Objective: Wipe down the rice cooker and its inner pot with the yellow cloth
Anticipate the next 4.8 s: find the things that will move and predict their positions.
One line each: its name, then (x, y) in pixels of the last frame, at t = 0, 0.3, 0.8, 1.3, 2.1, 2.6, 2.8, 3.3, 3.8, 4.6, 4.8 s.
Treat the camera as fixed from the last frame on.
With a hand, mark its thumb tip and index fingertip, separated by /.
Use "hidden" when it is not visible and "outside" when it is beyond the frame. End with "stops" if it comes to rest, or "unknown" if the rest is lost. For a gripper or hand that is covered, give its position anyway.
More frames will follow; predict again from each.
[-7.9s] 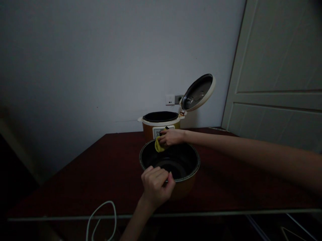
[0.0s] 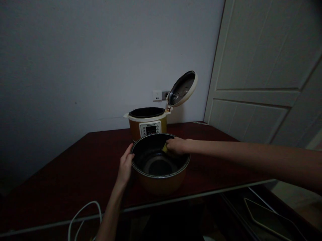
yellow cloth: (166, 147) (146, 145) (143, 153) (140, 164) (158, 133) hidden hidden hidden (157, 140) (198, 160) (207, 164)
left hand: (134, 153)/(133, 144) (134, 153)/(133, 143) (133, 152)/(133, 144) (129, 150)/(132, 145) (132, 153)/(133, 145) (132, 153)/(133, 145) (132, 153)/(133, 145) (132, 153)/(133, 145) (130, 152)/(129, 144) (170, 178)/(154, 182) (167, 174)/(151, 179)
right hand: (174, 154)/(172, 153) (154, 148)/(153, 150) (176, 158)/(175, 155) (135, 154)/(136, 155) (162, 141)/(161, 144) (149, 174)/(144, 176) (156, 159)/(153, 160) (161, 175)/(156, 178) (160, 147)/(158, 140) unknown

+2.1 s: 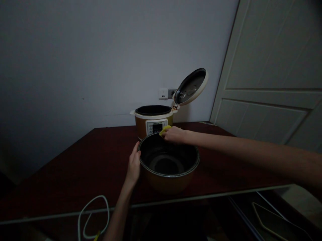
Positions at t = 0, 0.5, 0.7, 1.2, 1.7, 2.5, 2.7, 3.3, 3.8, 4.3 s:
yellow cloth: (165, 131) hidden hidden hidden (165, 138) (207, 160) (216, 165) (202, 150) (200, 149) (195, 154)
left hand: (139, 150)/(139, 142) (139, 150)/(140, 141) (139, 150)/(139, 142) (139, 150)/(139, 142) (138, 148)/(136, 140) (180, 178)/(162, 180) (177, 173)/(160, 177) (148, 141)/(139, 155) (148, 140)/(139, 154) (150, 142)/(142, 156)
right hand: (169, 139)/(167, 142) (156, 172)/(150, 173) (162, 157)/(159, 158) (167, 173)/(162, 176) (169, 145)/(166, 138) unknown

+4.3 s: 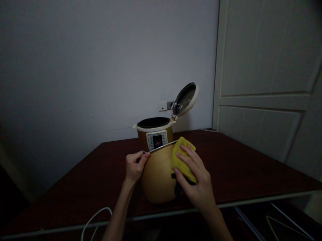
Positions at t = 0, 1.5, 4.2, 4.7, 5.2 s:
yellow cloth: (184, 161) (174, 157) (179, 133) (185, 188) (178, 135)
right hand: (177, 171)/(176, 156) (171, 170)/(165, 159) (177, 135)/(173, 128) (178, 200)/(182, 187) (174, 141)/(172, 129)

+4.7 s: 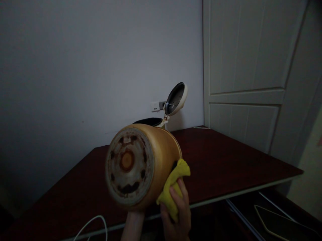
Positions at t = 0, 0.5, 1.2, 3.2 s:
yellow cloth: (174, 187) (164, 136) (174, 151) (174, 183)
right hand: (167, 200)/(170, 187) (161, 142)/(158, 130) (171, 142)/(168, 143) (177, 199)/(167, 192)

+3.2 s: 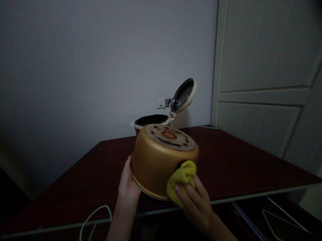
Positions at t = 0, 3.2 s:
yellow cloth: (181, 181) (181, 135)
right hand: (183, 197)/(174, 189) (180, 134)/(173, 133)

